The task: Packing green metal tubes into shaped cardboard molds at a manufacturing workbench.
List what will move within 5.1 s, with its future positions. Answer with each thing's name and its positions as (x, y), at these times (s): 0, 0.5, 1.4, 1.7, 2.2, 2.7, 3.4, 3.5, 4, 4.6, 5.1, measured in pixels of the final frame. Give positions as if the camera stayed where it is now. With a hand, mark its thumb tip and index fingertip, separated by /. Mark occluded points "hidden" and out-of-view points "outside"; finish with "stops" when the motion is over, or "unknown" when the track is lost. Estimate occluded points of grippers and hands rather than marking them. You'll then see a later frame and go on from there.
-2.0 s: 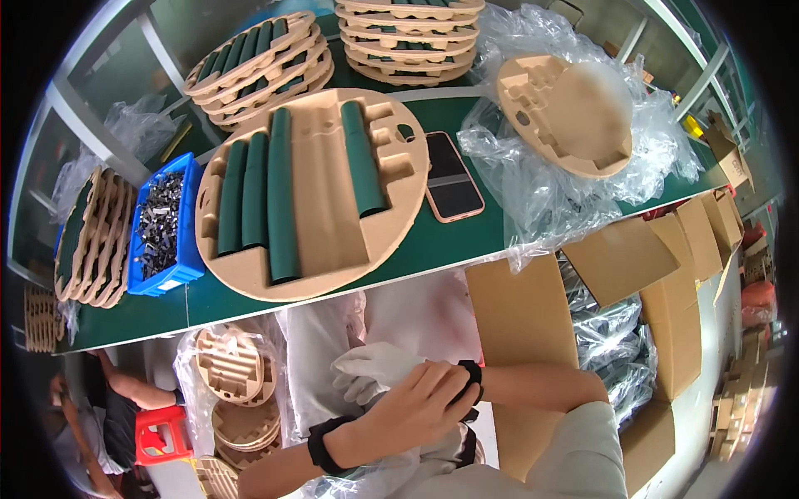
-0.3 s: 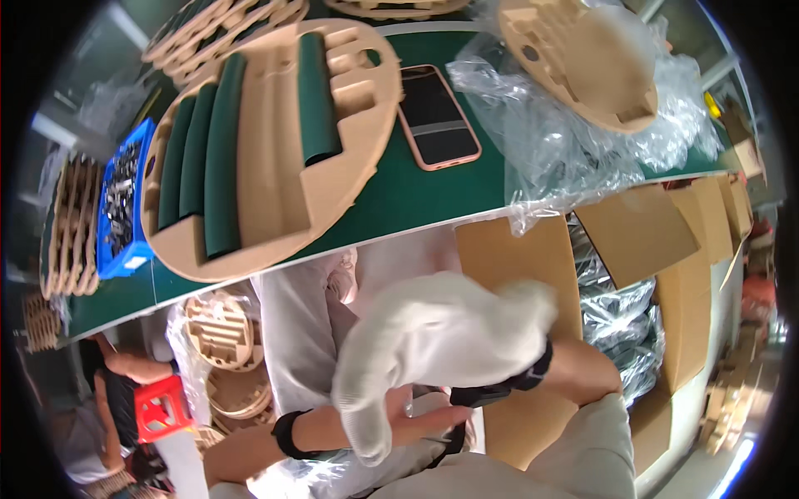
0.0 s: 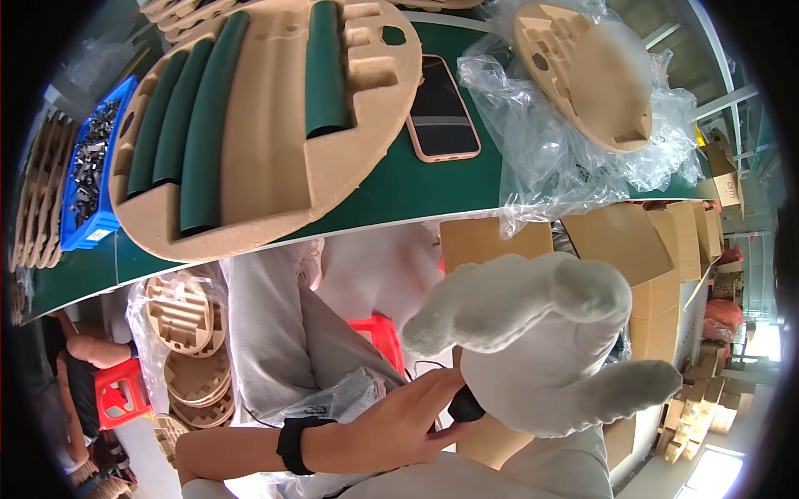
left hand: (468, 429)/(474, 372) (439, 411)/(443, 388) (432, 382)/(434, 374) (435, 363)/(422, 362) (424, 364)/(417, 380) (404, 367)/(407, 359) (403, 372)/(415, 363) (400, 369)/(409, 362) (415, 369)/(418, 366) (407, 370)/(422, 369) (417, 382)/(422, 370)
right hand: (675, 401)/(537, 302) (460, 343)/(393, 255) (342, 242)/(327, 265) (361, 225)/(346, 233) (357, 223)/(342, 235) (355, 226)/(335, 242) (353, 227)/(334, 246) (351, 228)/(333, 247) (330, 245)/(317, 265) (322, 251)/(307, 275) (321, 251)/(311, 275)

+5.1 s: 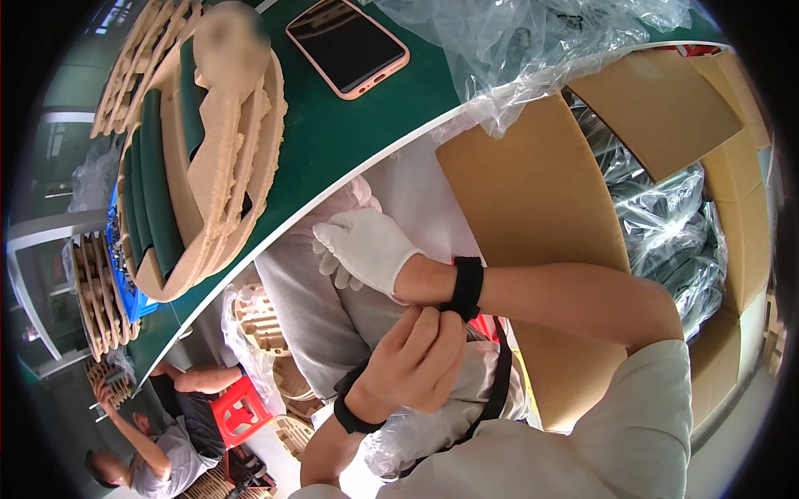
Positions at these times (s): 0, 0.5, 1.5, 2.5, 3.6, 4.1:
left hand: (451, 339)/(451, 325) (453, 324)/(453, 314) (458, 350)/(443, 346) (451, 314)/(448, 307) (448, 321)/(445, 319) (450, 349)/(453, 349)
right hand: (318, 230)/(321, 256) (323, 224)/(326, 243) (324, 229)/(325, 261) (309, 242)/(322, 260) (308, 237)/(316, 267) (310, 266)/(319, 264)

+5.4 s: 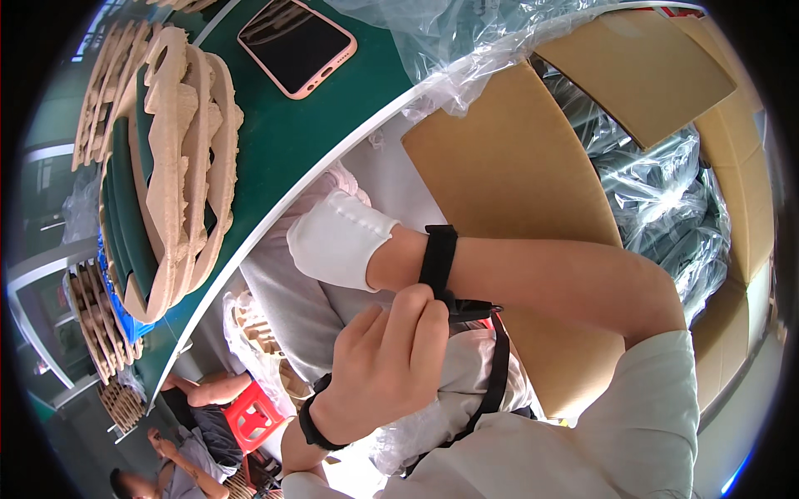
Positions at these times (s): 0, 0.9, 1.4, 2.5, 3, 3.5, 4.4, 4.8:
left hand: (429, 315)/(424, 308) (460, 310)/(453, 240) (416, 442)/(364, 408) (511, 396)/(510, 359) (512, 402)/(503, 343) (509, 411)/(513, 350) (471, 406)/(523, 336) (479, 405)/(531, 330)
right hand: (336, 245)/(336, 240) (364, 300)/(369, 296) (314, 312)/(328, 311) outside/(143, 359) outside/(170, 397) (316, 397)/(255, 375) (360, 491)/(321, 485) (361, 491)/(324, 485)

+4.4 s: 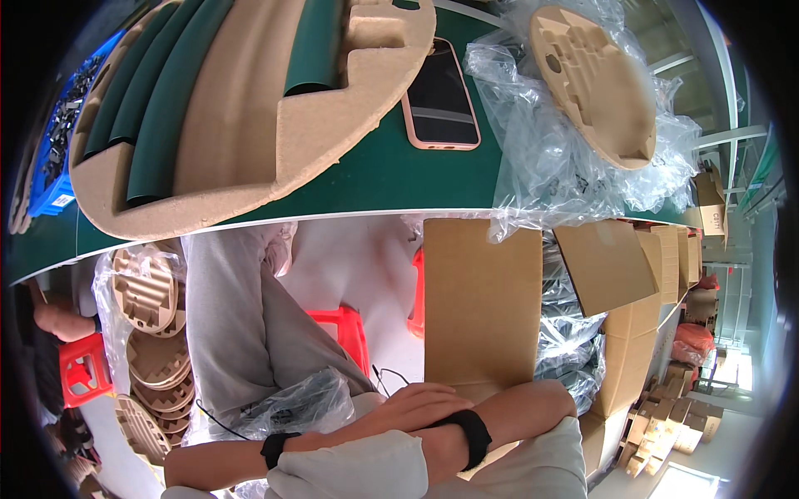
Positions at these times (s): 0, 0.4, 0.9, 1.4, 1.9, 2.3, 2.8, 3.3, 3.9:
clear plastic bag: (290, 412) (290, 412) (290, 412) (290, 412) (274, 428) (266, 436) (257, 439) (241, 458) (234, 457)
left hand: (428, 451)/(469, 406) (434, 452)/(474, 403) (442, 452)/(493, 427) (321, 418)/(333, 376) (69, 156)/(66, 139) (94, 137)/(98, 127) (100, 138)/(102, 128) (256, 444)/(230, 403) (212, 444)/(221, 426)
right hand: outside outside outside (326, 421)/(289, 392) (281, 405)/(251, 346) (336, 432)/(304, 420) (292, 437)/(283, 427) (282, 414)/(275, 400) (324, 445)/(312, 419)

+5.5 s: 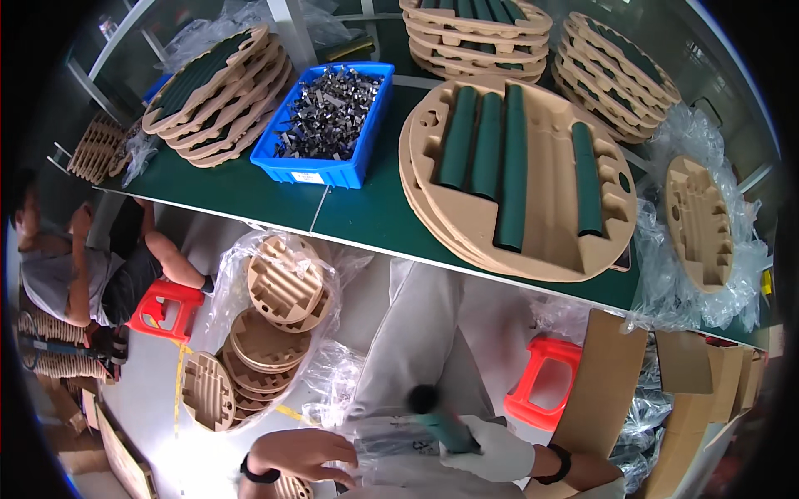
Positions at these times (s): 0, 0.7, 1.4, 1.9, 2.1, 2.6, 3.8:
green metal tube: (443, 422) (440, 394) (284, 385) (323, 394) (341, 398) (389, 404) (435, 400)
small metal spring clip: hidden hidden hidden hidden (272, 135) (421, 418) (480, 406)
left hand: (349, 481)/(358, 469) (391, 387)/(426, 364) (253, 353)/(289, 365) outside outside (384, 372)/(438, 407) (472, 401)/(468, 407)
right hand: (446, 459)/(435, 430) (462, 385)/(446, 369) (303, 150)/(314, 153) (306, 130)/(325, 133) (274, 116)/(292, 119) (437, 419)/(429, 407) (477, 428)/(472, 388)

